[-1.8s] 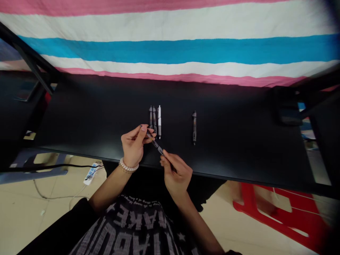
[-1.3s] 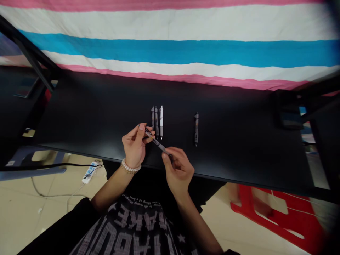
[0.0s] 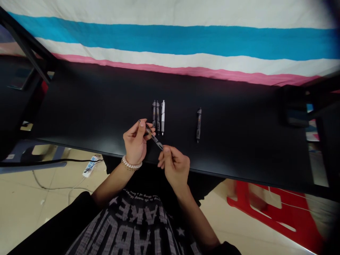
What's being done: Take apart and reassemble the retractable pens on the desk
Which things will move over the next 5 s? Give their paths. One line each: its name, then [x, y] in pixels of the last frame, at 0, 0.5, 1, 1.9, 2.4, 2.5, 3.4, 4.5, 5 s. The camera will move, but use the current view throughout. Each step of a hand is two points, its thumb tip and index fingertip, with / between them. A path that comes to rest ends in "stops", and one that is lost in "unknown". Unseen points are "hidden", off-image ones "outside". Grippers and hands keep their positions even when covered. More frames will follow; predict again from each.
dark translucent retractable pen: [155, 139] [146, 144] [189, 128] [192, 129] stops
white retractable pen: [163, 117] [163, 117] [163, 117] [168, 125] [155, 140] [156, 139] [154, 138] [152, 137] [151, 137]
left hand: [144, 121]/[147, 120] [134, 118]/[142, 125] [150, 124]/[153, 116] [153, 129]/[155, 122] [149, 125]/[150, 123] [148, 124]/[149, 122] [144, 122]/[145, 121] [142, 121]/[143, 120] [141, 121]/[142, 119]
right hand: [163, 147]/[160, 149] [155, 155]/[153, 154] [187, 141]/[190, 137] [170, 139]/[169, 136] [165, 154]/[160, 150] [166, 153]/[165, 148] [163, 151]/[163, 144] stops

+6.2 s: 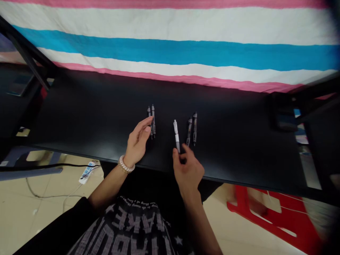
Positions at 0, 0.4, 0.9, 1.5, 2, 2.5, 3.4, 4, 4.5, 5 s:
dark translucent retractable pen: [154, 121] [154, 121] [163, 123] [147, 150] [149, 147] [150, 143] [151, 143] [150, 147] [145, 150] [178, 138]
left hand: [149, 126]/[154, 120] [152, 133]/[157, 128] [150, 132]/[155, 128] [151, 133]/[155, 131] [143, 130]/[145, 127] [137, 128]/[139, 126] [139, 128]/[140, 127] [145, 129]/[146, 129] [141, 128]/[148, 130] [154, 122]/[151, 113]
right hand: [176, 150]/[181, 146] [157, 135]/[158, 126] [154, 132]/[153, 130] [151, 164]/[152, 153] [160, 158]/[156, 157] [161, 156]/[161, 151] [161, 154]/[163, 147] [159, 154]/[153, 165] [152, 163]/[147, 170] [174, 150]/[173, 148]

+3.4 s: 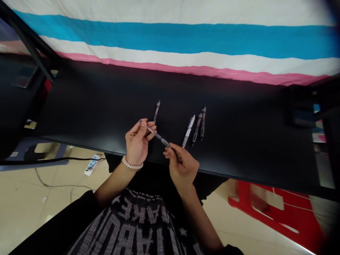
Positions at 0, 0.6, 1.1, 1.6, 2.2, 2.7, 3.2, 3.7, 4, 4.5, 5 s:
dark translucent retractable pen: [158, 137] [157, 140] [152, 143] [186, 133] stops
dark translucent retractable pen: [156, 115] [156, 115] [156, 115] [156, 113] [160, 127] [159, 134] [157, 132] [157, 135] [155, 134] [153, 135] [154, 138]
left hand: [146, 121]/[147, 120] [152, 122]/[153, 122] [147, 121]/[156, 124] [161, 115]/[157, 106] [161, 121]/[161, 115] [154, 118]/[153, 115] [148, 116]/[147, 114] [150, 120]/[149, 118] [146, 119]/[145, 117] [149, 121]/[150, 119] [146, 114]/[158, 116]
right hand: [168, 149]/[169, 141] [166, 148]/[159, 159] [158, 157]/[153, 164] [181, 144]/[180, 143] [164, 145]/[159, 140] [165, 149]/[166, 141] [166, 148]/[167, 142] [168, 146]/[166, 143] [166, 148]/[165, 145] [161, 147]/[155, 157] [178, 153]/[178, 151]

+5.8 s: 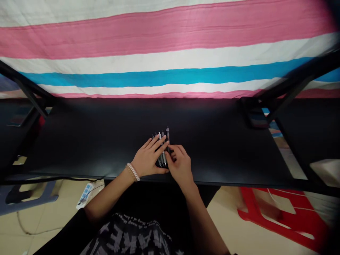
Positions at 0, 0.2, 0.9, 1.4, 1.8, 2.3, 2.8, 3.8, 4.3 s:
dark translucent retractable pen: [164, 147] [158, 145] [150, 143] stops
white retractable pen: [161, 148] [155, 146] [147, 143] stops
dark translucent retractable pen: [158, 148] [151, 147] [144, 143] stops
dark translucent retractable pen: [154, 148] [147, 148] [140, 143] [137, 143] stops
dark translucent retractable pen: [168, 142] [161, 143] [153, 142] [158, 145] [158, 146] [157, 145] [142, 158] [144, 157] [138, 157]
left hand: [168, 171]/[169, 143] [158, 164]/[161, 141] [153, 161]/[156, 138] [154, 166]/[157, 139] [154, 163]/[158, 139] [153, 165]/[158, 141] [137, 147]/[140, 141] [132, 144]/[136, 143] [124, 144]/[127, 143]
right hand: [167, 151]/[165, 147] [158, 154]/[156, 148] [154, 151]/[152, 147] [160, 155]/[159, 152] [159, 155]/[158, 153] [158, 155]/[158, 153] [152, 169]/[149, 164] [155, 168]/[154, 163] [153, 166]/[151, 163]

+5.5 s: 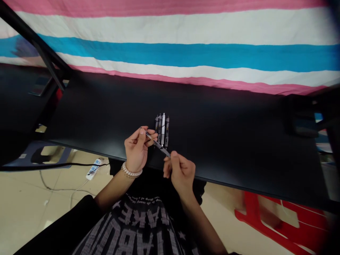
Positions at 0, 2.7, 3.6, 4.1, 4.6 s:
dark translucent retractable pen: [167, 131] [169, 139] [157, 138] stops
dark translucent retractable pen: [157, 144] [188, 131] stops
left hand: [145, 129]/[148, 128] [155, 137]/[152, 124] [152, 126]/[152, 125] [150, 125]/[149, 126] [152, 128]/[151, 126]
right hand: [170, 151]/[165, 159] [178, 153]/[172, 148] [169, 150]/[167, 146] [170, 150]/[168, 146] [168, 152]/[164, 147]

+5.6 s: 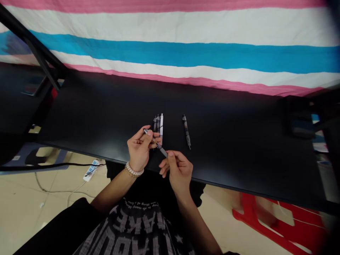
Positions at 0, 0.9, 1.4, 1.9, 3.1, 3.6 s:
dark translucent retractable pen: [157, 145] [158, 145] [157, 144] [154, 145] [181, 131] [181, 131]
left hand: [152, 131]/[152, 127] [153, 131]/[147, 121] [152, 131]/[151, 130] [144, 128]/[148, 133] [158, 138]/[164, 134] [157, 136]/[156, 126]
right hand: [169, 151]/[164, 154] [169, 154]/[166, 153] [165, 157]/[165, 150] [165, 153]/[158, 163] [160, 142]/[157, 138] [165, 147]/[167, 146]

